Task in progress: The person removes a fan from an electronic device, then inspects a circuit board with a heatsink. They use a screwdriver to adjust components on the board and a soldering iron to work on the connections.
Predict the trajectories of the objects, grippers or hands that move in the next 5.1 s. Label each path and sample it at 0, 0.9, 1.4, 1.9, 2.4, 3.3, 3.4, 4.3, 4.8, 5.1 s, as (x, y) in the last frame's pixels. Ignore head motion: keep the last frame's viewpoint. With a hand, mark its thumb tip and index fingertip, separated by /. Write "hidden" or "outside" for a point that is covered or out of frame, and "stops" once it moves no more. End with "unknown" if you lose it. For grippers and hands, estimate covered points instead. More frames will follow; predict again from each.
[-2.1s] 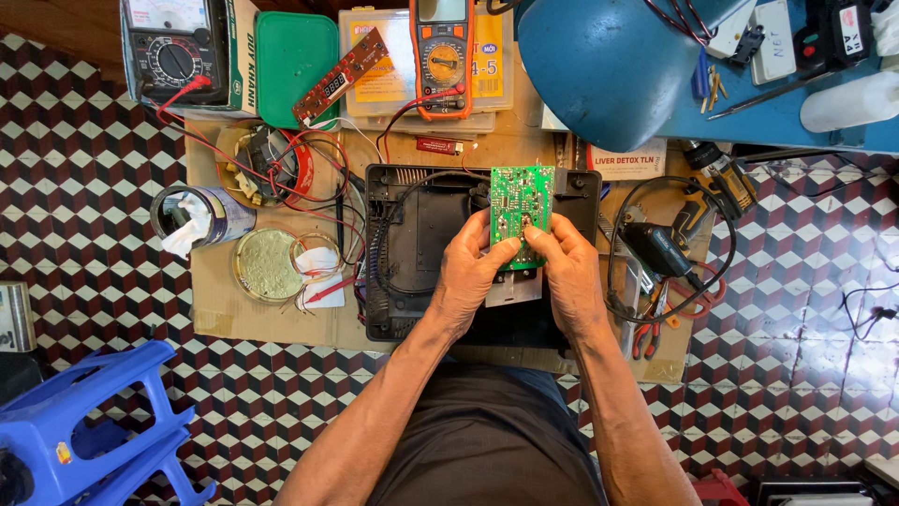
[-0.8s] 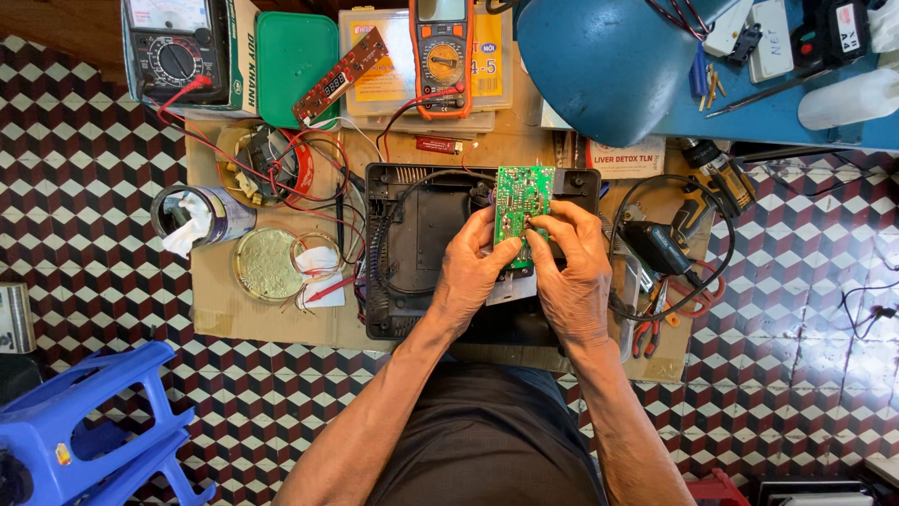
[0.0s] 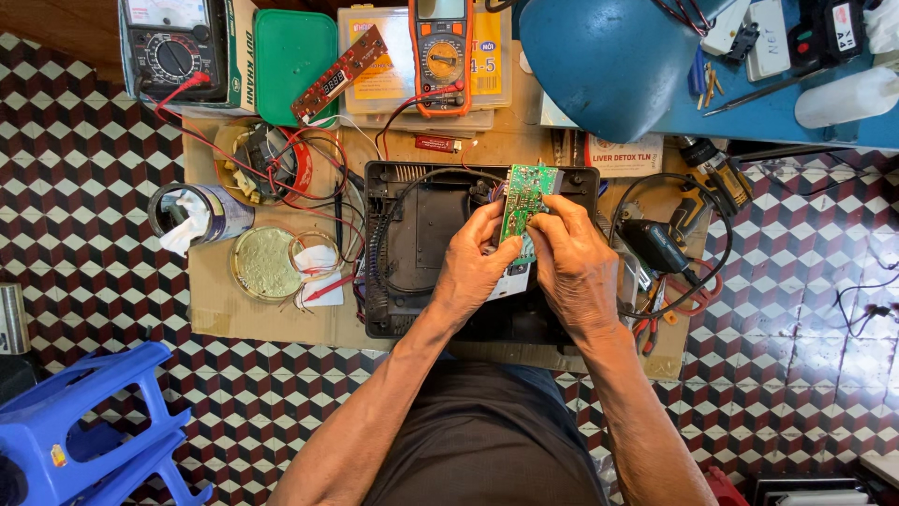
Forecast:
left hand: (520, 241)/(515, 201) (515, 233)/(520, 205) (508, 224)/(514, 207) (511, 224)/(511, 210) (507, 213)/(515, 204) (513, 218)/(516, 206) (509, 215)/(517, 206) (520, 231)/(518, 207) stops
right hand: (532, 231)/(538, 220) (534, 220)/(539, 210) (544, 227)/(548, 202) (531, 234)/(539, 200) (538, 229)/(541, 195) stops

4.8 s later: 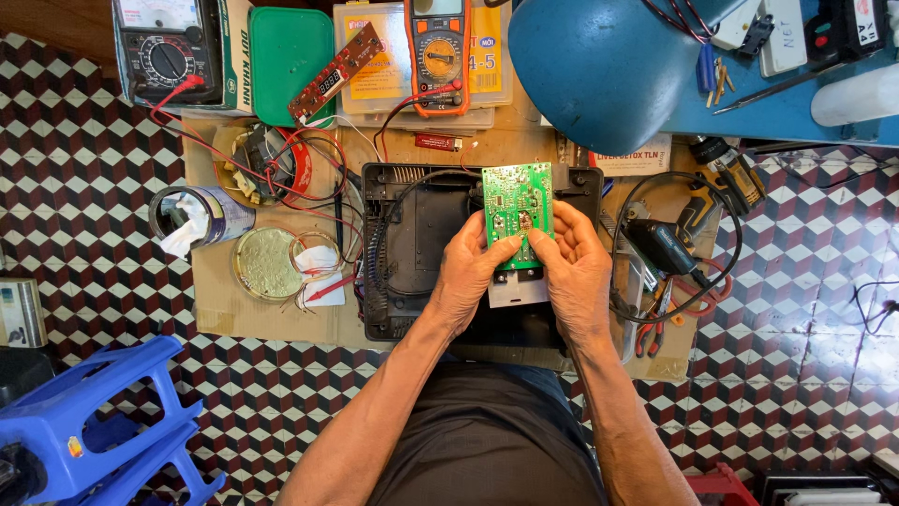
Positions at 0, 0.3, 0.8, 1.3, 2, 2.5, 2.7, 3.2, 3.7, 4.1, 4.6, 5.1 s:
green circuit board with heatsink: (518, 231) (518, 232) (517, 232) (516, 233) (505, 234) (531, 234) (552, 251) (546, 241) stops
left hand: (516, 239)/(516, 214) (516, 241)/(515, 215) (514, 242)/(514, 216) (510, 240)/(513, 215) (506, 229)/(506, 216) (485, 240)/(514, 211) (458, 237)/(487, 212) (462, 262)/(479, 250) (520, 256)/(514, 231) (529, 254)/(523, 227) stops
right hand: (533, 233)/(544, 201) (534, 231)/(544, 201) (531, 233)/(542, 202) (530, 236)/(541, 201) (531, 239)/(547, 206) (514, 255)/(521, 223) (561, 257)/(548, 239) (563, 250)/(550, 230) (558, 265)/(547, 226) (563, 260)/(550, 226) stops

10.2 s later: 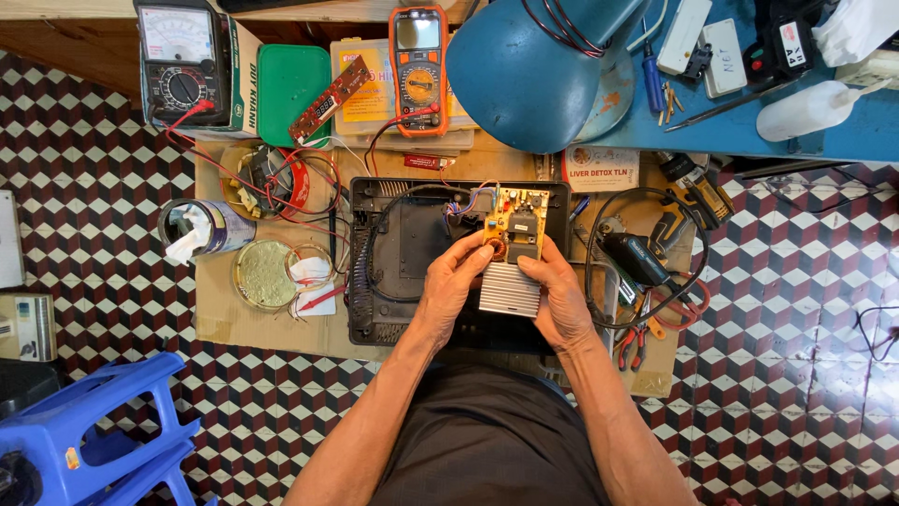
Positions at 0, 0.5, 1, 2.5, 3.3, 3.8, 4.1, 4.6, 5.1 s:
green circuit board with heatsink: (514, 249) (505, 228) (500, 208) (502, 204) (501, 207) stops
left hand: (487, 249)/(496, 233) (476, 229)/(486, 213) (471, 211)/(480, 193) (467, 196)/(486, 181) (473, 203)/(484, 187) (477, 205)/(485, 192) stops
right hand: (523, 260)/(516, 231) (514, 240)/(507, 207) (515, 218)/(502, 181) (496, 203)/(495, 168) (508, 209)/(501, 176) (516, 213)/(506, 182) stops

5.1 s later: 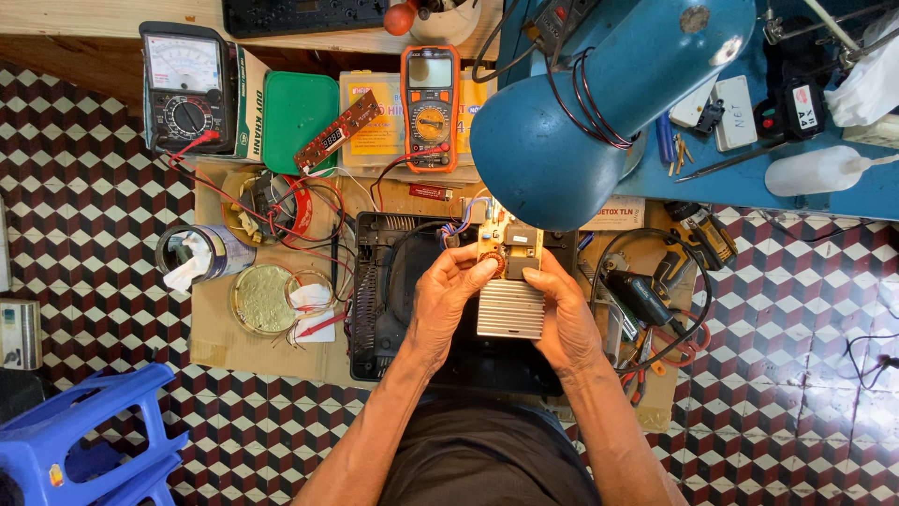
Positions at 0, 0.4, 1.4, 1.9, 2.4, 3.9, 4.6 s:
green circuit board with heatsink: (511, 267) (510, 267) (511, 269) (512, 266) (503, 266) (484, 269) (482, 267)
left hand: (489, 266)/(491, 247) (489, 266)/(489, 248) (488, 269)/(490, 248) (487, 266)/(492, 247) (476, 257)/(471, 233) (477, 273)/(487, 258) (478, 268)/(489, 257)
right hand: (530, 272)/(512, 240) (530, 272)/(512, 241) (531, 274)/(514, 241) (529, 274)/(516, 237) (509, 273)/(506, 236) (498, 291)/(511, 262) (498, 290)/(511, 261)

